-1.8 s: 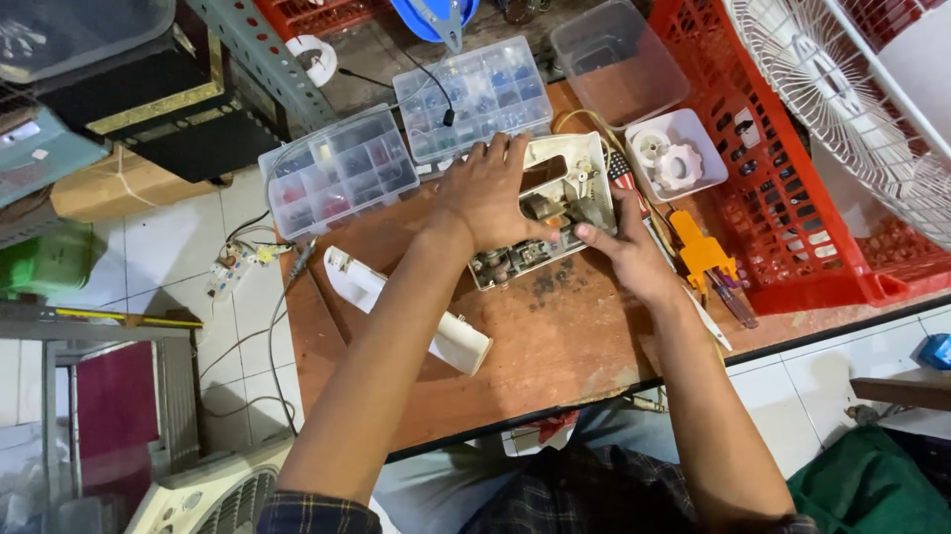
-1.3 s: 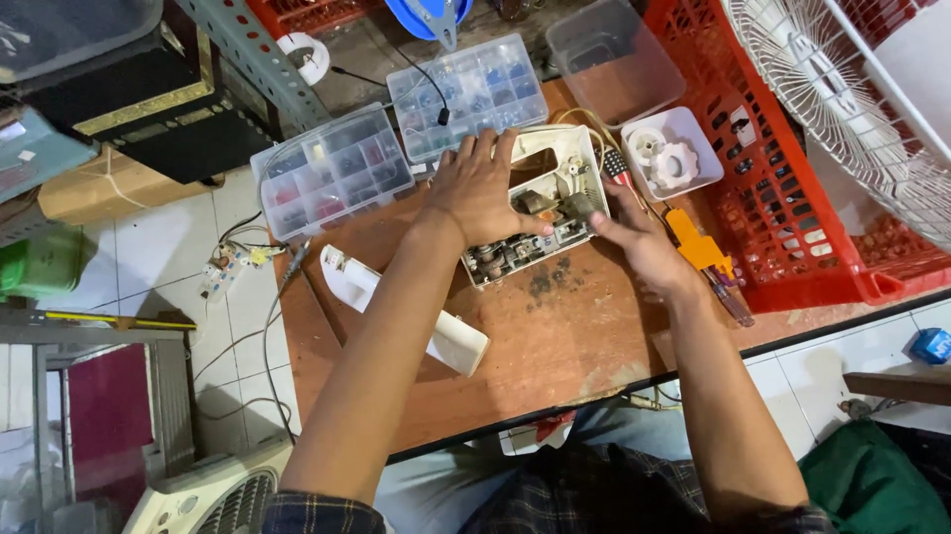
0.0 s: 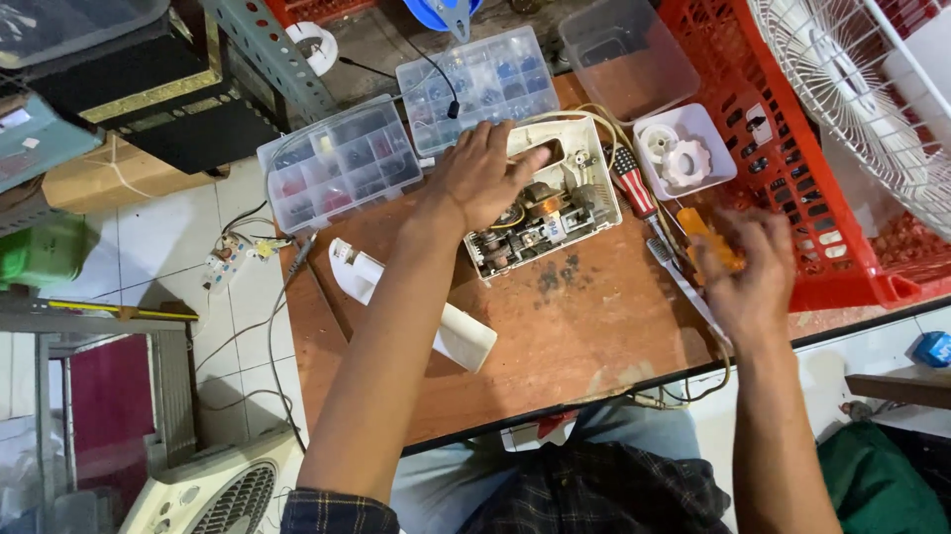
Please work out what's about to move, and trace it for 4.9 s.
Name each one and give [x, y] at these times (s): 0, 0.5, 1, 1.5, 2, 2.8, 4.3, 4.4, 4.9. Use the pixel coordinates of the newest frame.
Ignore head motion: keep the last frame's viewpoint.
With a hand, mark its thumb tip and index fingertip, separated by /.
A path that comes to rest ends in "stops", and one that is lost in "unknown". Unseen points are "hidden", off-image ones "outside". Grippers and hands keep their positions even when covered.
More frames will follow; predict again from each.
orange plastic forked piece: [707, 246] [707, 246] [694, 248] [581, 300] [589, 293] [573, 284] [515, 306] [507, 304] [496, 276]
left hand: [547, 151]/[508, 115] [513, 146]/[500, 121] [510, 147]/[501, 130] [510, 148]/[504, 134] [558, 218]/[514, 127] [543, 175]/[524, 132] [525, 218]/[516, 123] [526, 213]/[515, 124] [524, 250]/[517, 138]
right hand: [711, 237]/[718, 212] [713, 241]/[738, 227] [671, 269]/[698, 241] [653, 266]/[665, 240] [589, 328]/[597, 284] [603, 290]/[582, 275] [527, 339]/[524, 297] [525, 328]/[526, 292] [509, 291]/[526, 277]

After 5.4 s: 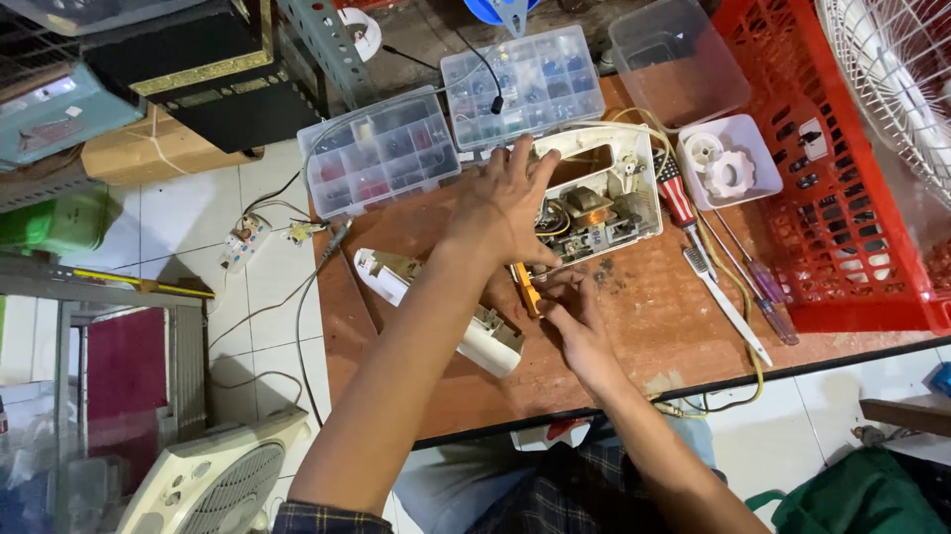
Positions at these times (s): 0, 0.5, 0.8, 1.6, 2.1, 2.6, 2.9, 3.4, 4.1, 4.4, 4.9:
orange plastic forked piece: [526, 289] [534, 300] [537, 297] [535, 288] [541, 284] [536, 284] [536, 286] [533, 304] [596, 327] [624, 265] [560, 283]
left hand: [552, 270]/[552, 163] [551, 256]/[547, 160] [560, 259]/[551, 172] [556, 215]/[553, 170] [511, 241]/[549, 197] [505, 228]/[531, 209] [507, 227]/[533, 208] [507, 232]/[534, 210] [531, 239]/[538, 204] [491, 238]/[540, 200] [502, 242]/[538, 193]
right hand: [537, 298]/[553, 275] [548, 317]/[557, 256] [546, 329]/[568, 287] [561, 310]/[571, 317] [565, 284]/[562, 282] [549, 314]/[553, 298] [550, 311]/[570, 294] [543, 341]/[569, 300] [624, 346]/[604, 298] [655, 291]/[633, 258] [569, 301]/[542, 266]

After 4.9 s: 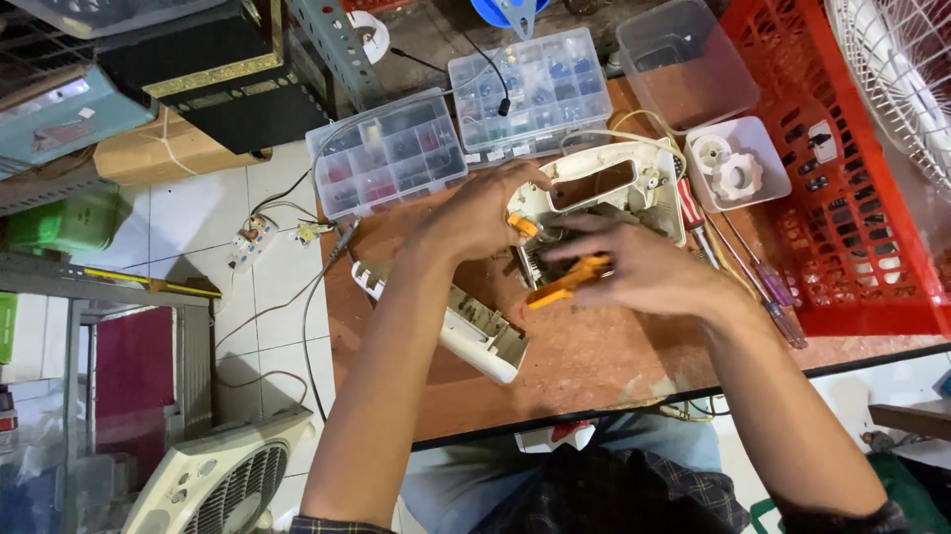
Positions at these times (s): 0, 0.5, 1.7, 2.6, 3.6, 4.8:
open white hand mixer body with motor: [600, 212] [599, 212] [578, 212] [597, 208] stops
orange plastic forked piece: [568, 283] [585, 245] [600, 154] [536, 174] [531, 202] [525, 207]
left hand: [510, 241]/[546, 193] [537, 231]/[548, 183] [527, 187]/[523, 162] [514, 205]/[510, 176] [516, 192]/[518, 167] [521, 223]/[527, 186]
right hand: [578, 301]/[550, 266] [598, 268]/[573, 230] [640, 154]/[628, 161] [534, 241]/[545, 201] [539, 230]/[538, 213] [533, 245]/[538, 220]

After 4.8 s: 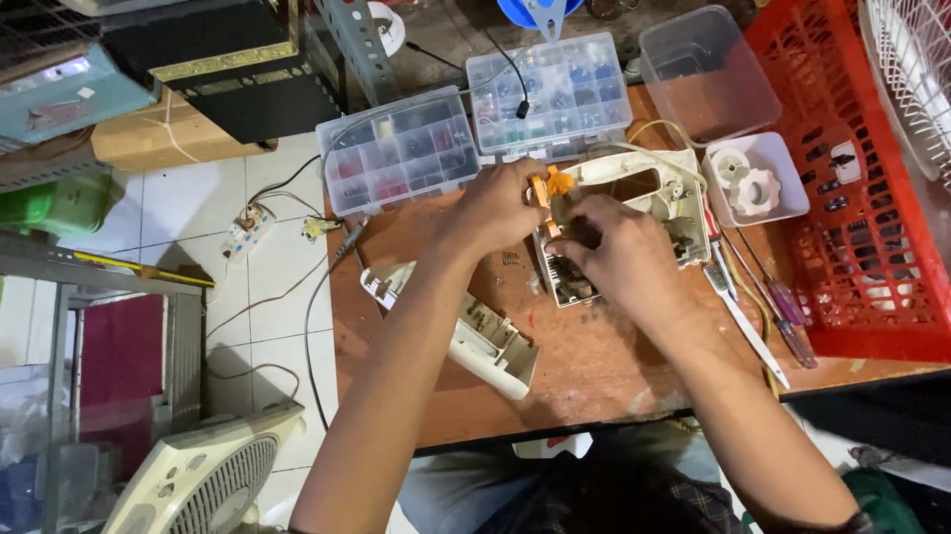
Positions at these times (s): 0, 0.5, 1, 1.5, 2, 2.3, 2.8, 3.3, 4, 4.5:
open white hand mixer body with motor: [621, 221] [624, 218] [627, 226] [624, 225] [628, 224] [638, 226] stops
orange plastic forked piece: [547, 215] [550, 221] [558, 234] [552, 231] [558, 236] [557, 239] [560, 237] [566, 230] [590, 229] [592, 236]
left hand: [542, 231]/[548, 193] [545, 232]/[543, 195] [555, 219]/[538, 182] [551, 231]/[546, 191] [564, 250]/[549, 192] [555, 252]/[545, 193] [557, 261]/[546, 183] [556, 247]/[541, 176] [542, 251]/[546, 176] [551, 248]/[549, 168]
right hand: [554, 255]/[560, 229] [588, 266]/[573, 249] [595, 279]/[578, 263] [584, 283]/[576, 274] [580, 278]/[580, 265] [583, 286]/[579, 271] [577, 287]/[582, 254] [581, 284]/[585, 272] [598, 281]/[598, 264] [591, 283]/[590, 234]

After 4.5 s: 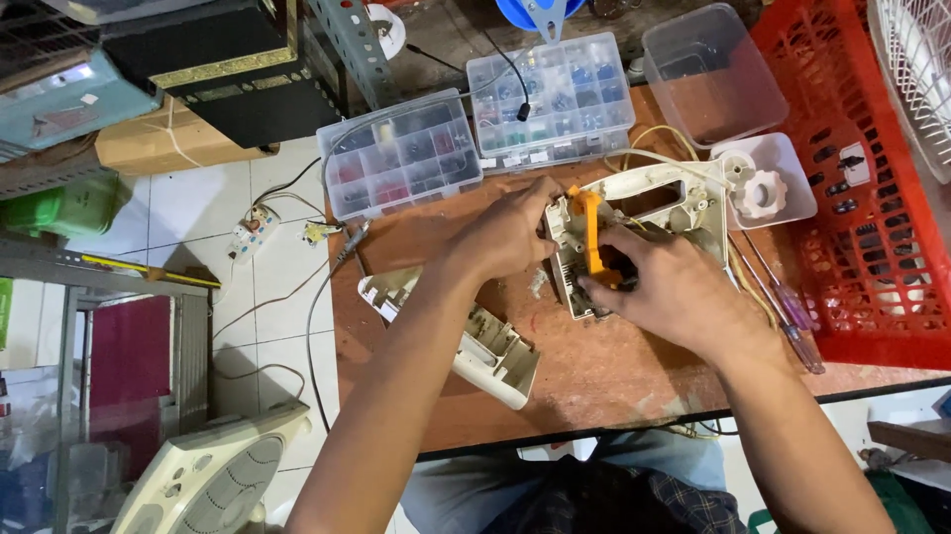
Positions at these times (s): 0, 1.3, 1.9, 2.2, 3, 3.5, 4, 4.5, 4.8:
orange plastic forked piece: [593, 243] [596, 249] [619, 216] [624, 216] [608, 220] [595, 229] [579, 221] [577, 231] [573, 232]
left hand: [552, 255]/[549, 174] [563, 263]/[565, 203] [559, 246]/[567, 194] [560, 247]/[564, 194] [535, 250]/[568, 183] [551, 224]/[565, 169] [551, 250]/[555, 180] [568, 215]/[565, 186] [565, 209]/[562, 175]
right hand: [592, 291]/[591, 240] [604, 290]/[610, 252] [610, 250]/[612, 231] [611, 241]/[622, 233] [601, 235]/[599, 236] [599, 247]/[594, 233] [582, 242]/[581, 226] [589, 272]/[589, 252] [599, 267]/[588, 256]

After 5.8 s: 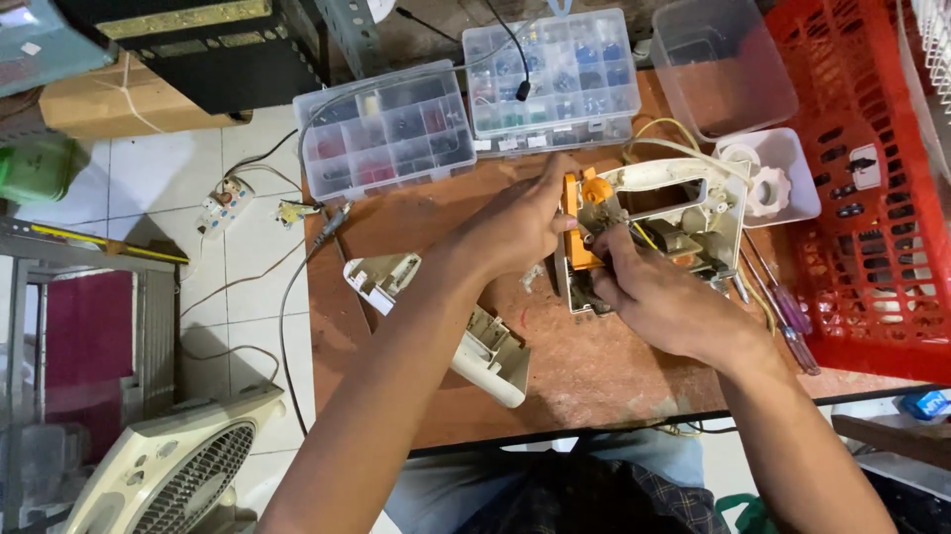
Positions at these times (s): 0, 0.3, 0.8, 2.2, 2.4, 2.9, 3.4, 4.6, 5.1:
left hand: [566, 231]/[577, 182] [555, 243]/[569, 185] [572, 275]/[565, 173] [575, 276]/[573, 194] [568, 277]/[568, 194] [563, 272]/[571, 187] [560, 272]/[573, 187] [553, 253]/[575, 171] [555, 239]/[578, 187]
right hand: [595, 289]/[596, 271] [590, 279]/[597, 269] [586, 286]/[602, 267] [611, 282]/[598, 264] [614, 288]/[599, 268] [618, 294]/[606, 270] [613, 298]/[609, 269] [621, 280]/[609, 268] [619, 281]/[608, 266]

